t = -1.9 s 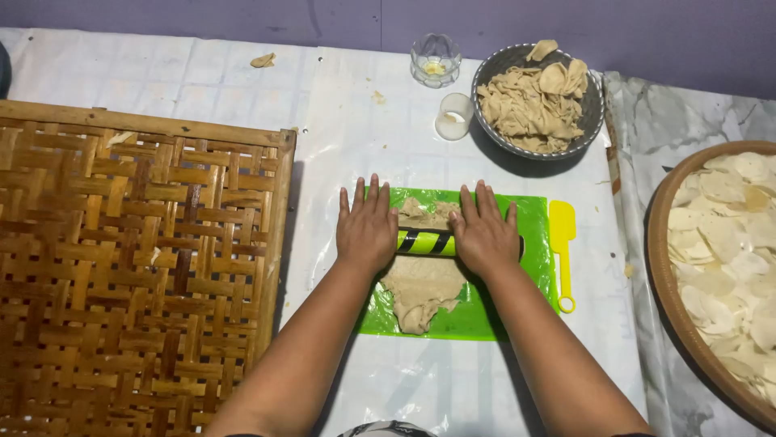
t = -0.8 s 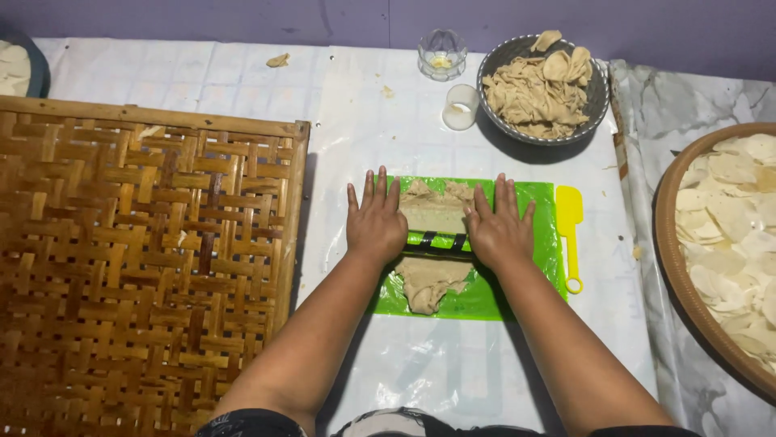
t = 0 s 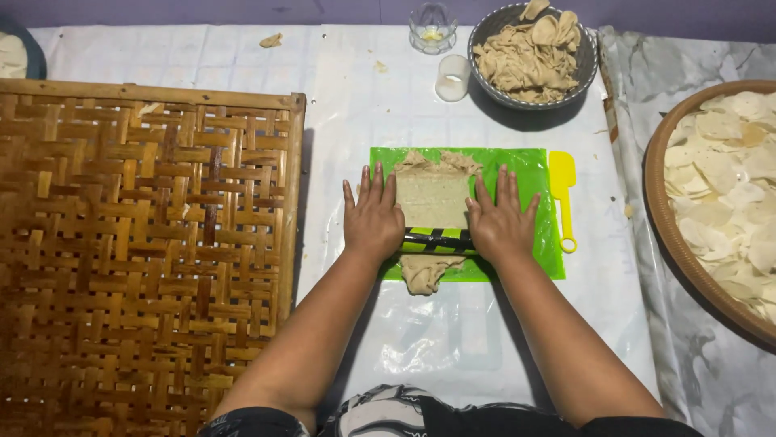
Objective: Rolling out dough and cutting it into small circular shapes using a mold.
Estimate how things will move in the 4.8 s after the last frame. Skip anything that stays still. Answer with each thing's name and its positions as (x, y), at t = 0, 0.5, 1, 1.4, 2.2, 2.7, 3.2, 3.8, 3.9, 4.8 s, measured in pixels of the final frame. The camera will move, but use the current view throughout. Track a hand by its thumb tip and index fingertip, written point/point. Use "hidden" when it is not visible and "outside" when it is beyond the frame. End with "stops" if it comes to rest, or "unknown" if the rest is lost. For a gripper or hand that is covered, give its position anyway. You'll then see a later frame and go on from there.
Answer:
green and black striped rolling pin: (436, 240) (436, 280) (434, 279) (435, 236) (436, 184) (427, 155) (424, 137) (432, 165) (433, 156) (430, 190)
left hand: (395, 206)/(392, 176) (403, 279)/(393, 249) (374, 286)/(390, 261) (399, 238)/(385, 211) (395, 177)/(377, 157) (388, 114)/(369, 99) (375, 126)/(366, 108) (403, 145)/(390, 130) (402, 126)/(392, 115) (390, 137)/(370, 110)
right hand: (470, 197)/(480, 179) (466, 280)/(482, 243) (492, 297)/(480, 264) (465, 247)/(487, 215) (446, 193)/(476, 169) (450, 116)/(465, 115) (463, 157)/(463, 136) (460, 144)/(467, 129) (458, 125)/(468, 117) (464, 215)/(473, 184)

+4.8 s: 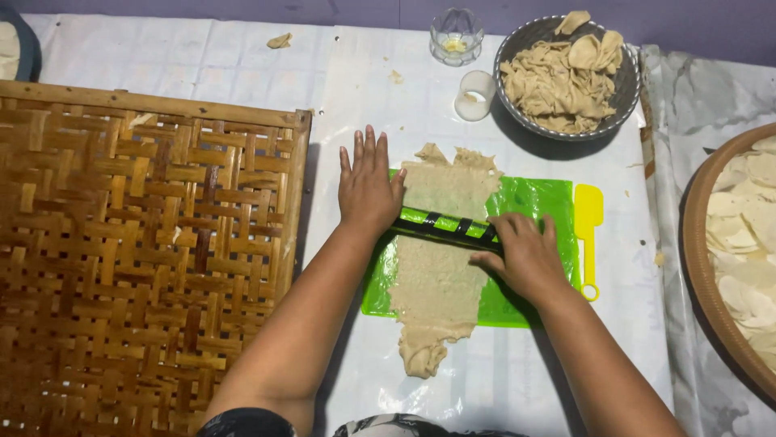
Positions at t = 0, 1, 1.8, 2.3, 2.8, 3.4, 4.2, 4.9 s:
green and black striped rolling pin: (444, 227) (441, 273) (440, 338) (424, 265) (389, 238) (387, 238) (384, 236) (484, 288)
yellow plastic spatula: (588, 235) (588, 235) (587, 239) (580, 250) (429, 322) (496, 365) (551, 320) (607, 330)
thick lump of dough: hidden hidden hidden hidden (417, 359) (426, 355) (507, 294) (500, 277)
left hand: (402, 169)/(381, 138) (403, 223)/(390, 185) (389, 350)/(391, 315) (369, 305)/(377, 290) (346, 290)/(359, 274) (345, 295)/(357, 277) (342, 297)/(355, 277) (428, 329)/(427, 285)
right hand: (479, 255)/(491, 220) (480, 222)/(495, 200) (583, 265)/(581, 255) (596, 277)/(598, 265) (440, 330)/(442, 332) (506, 371)/(511, 376) (568, 345)/(550, 317) (582, 345)/(618, 295)

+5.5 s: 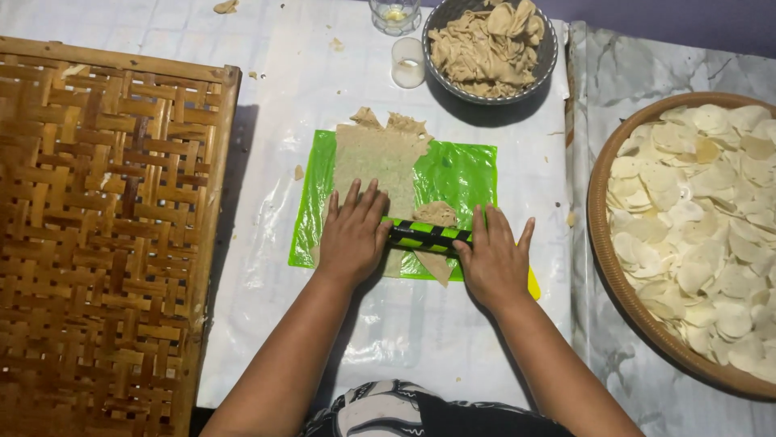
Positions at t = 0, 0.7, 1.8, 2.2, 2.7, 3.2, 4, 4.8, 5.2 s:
green and black striped rolling pin: (424, 237) (425, 224) (430, 248) (428, 201) (434, 183) (433, 160) (439, 138) (435, 153) (430, 183)
grey bowl of dough scraps: (490, 49) (490, 49) (490, 49) (490, 49) (490, 49) (490, 49) (490, 49) (535, 37) (522, 32)
left hand: (393, 220)/(386, 194) (391, 193)/(391, 162) (388, 252)/(392, 223) (400, 172)/(390, 147) (402, 186)/(389, 156) (408, 130)/(399, 112) (415, 149)/(411, 120) (392, 165)/(390, 132) (398, 194)/(394, 164)
right hand: (455, 237)/(475, 209) (464, 210)/(472, 185) (479, 274)/(473, 245) (457, 185)/(482, 169) (448, 193)/(475, 169) (461, 137)/(483, 128) (478, 160)/(485, 124) (573, 81)/(578, 86) (440, 208)/(455, 178)

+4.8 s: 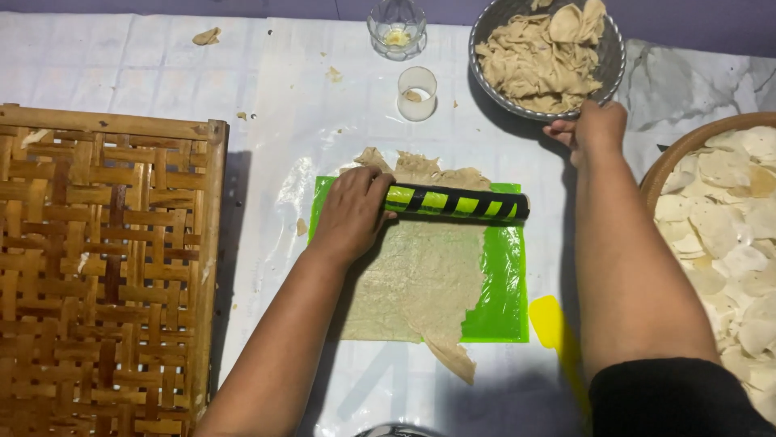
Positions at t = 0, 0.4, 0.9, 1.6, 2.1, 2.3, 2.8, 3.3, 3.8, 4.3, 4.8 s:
green and black striped rolling pin: (441, 202) (436, 232) (429, 185) (420, 200) (410, 198) (409, 197) (412, 193) (415, 215) (407, 168) (419, 254) (422, 291)
left hand: (393, 216)/(390, 180) (402, 246)/(396, 213) (399, 146)/(384, 122) (380, 216)/(379, 180) (372, 164)/(359, 138) (369, 161)/(358, 133) (374, 152)/(359, 126) (374, 236)/(360, 201) (379, 125)/(356, 105) (383, 202)/(359, 165) (388, 274)/(384, 237)
right hand: (592, 102)/(596, 104) (449, 260)/(464, 223) (449, 157)/(469, 143) (463, 219)/(458, 186) (433, 163)/(448, 140) (431, 163)/(454, 134) (438, 151)/(461, 125) (433, 245)/(451, 205) (429, 161)/(442, 143) (466, 271)/(466, 239) (456, 272)/(465, 241)

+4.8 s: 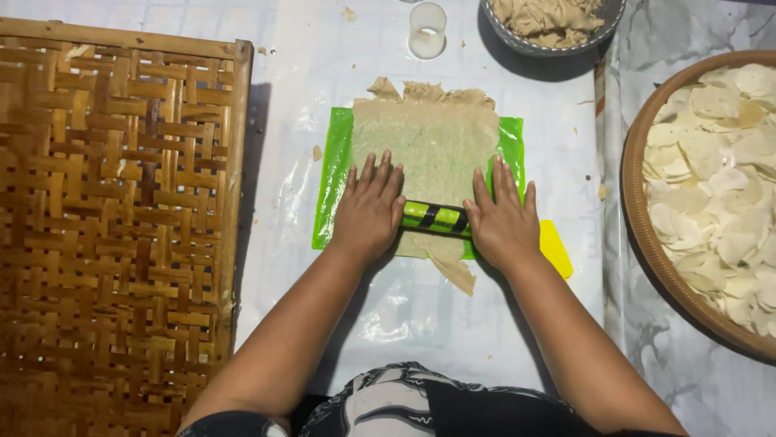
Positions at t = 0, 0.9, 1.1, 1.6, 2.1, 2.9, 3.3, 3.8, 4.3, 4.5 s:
green and black striped rolling pin: (434, 218) (445, 271) (436, 299) (435, 298) (439, 307) (434, 298) (465, 242) (472, 207) (467, 218) (469, 245)
yellow plastic spatula: (557, 255) (556, 251) (519, 251) (481, 264) (486, 286) (555, 288) stops
small dough scrap: hidden hidden (454, 275) (454, 275) (449, 276) (475, 238) hidden hidden hidden hidden
left hand: (404, 199)/(399, 167) (415, 280)/(414, 248) (402, 300)/(404, 273) (404, 301)/(402, 274) (402, 304)/(407, 280) (399, 302)/(401, 275) (436, 255)/(441, 219) (453, 157)/(447, 128) (437, 184)/(425, 146) (437, 246)/(426, 205)
right hand: (467, 198)/(476, 174) (570, 280)/(565, 249) (538, 265)/(530, 259) (491, 262)/(484, 258) (491, 282)/(490, 285) (559, 293)/(541, 277) (504, 263)/(497, 227) (509, 165)/(515, 146) (499, 189)/(508, 163) (494, 251)/(508, 212)

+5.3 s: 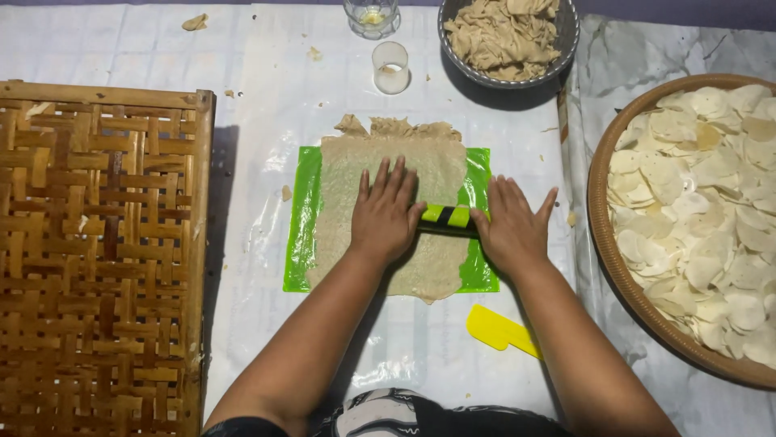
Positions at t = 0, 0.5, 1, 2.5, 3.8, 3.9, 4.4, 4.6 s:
green and black striped rolling pin: (449, 220) (453, 228) (404, 238) (411, 247) (414, 261) (414, 261) (406, 263) (391, 269)
yellow plastic spatula: (514, 335) (517, 346) (562, 230) (434, 124) (451, 107) (480, 101) (556, 214) (545, 256)
ragged strip of dough: hidden hidden (419, 128) (419, 128) (438, 97) (468, 98) (542, 214) (525, 249)
left hand: (426, 202)/(413, 172) (429, 255)/(418, 200) (377, 261)/(365, 230) (387, 263)/(363, 228) (382, 143)/(380, 132) (390, 149)/(387, 136) (419, 292)/(409, 246) (392, 288)/(378, 252)
right hand: (472, 206)/(492, 183) (518, 369)/(539, 344) (578, 244)/(577, 254) (460, 150)/(475, 146) (476, 121)/(473, 123) (504, 127)/(497, 126) (574, 248)/(563, 247) (554, 289)/(545, 276)

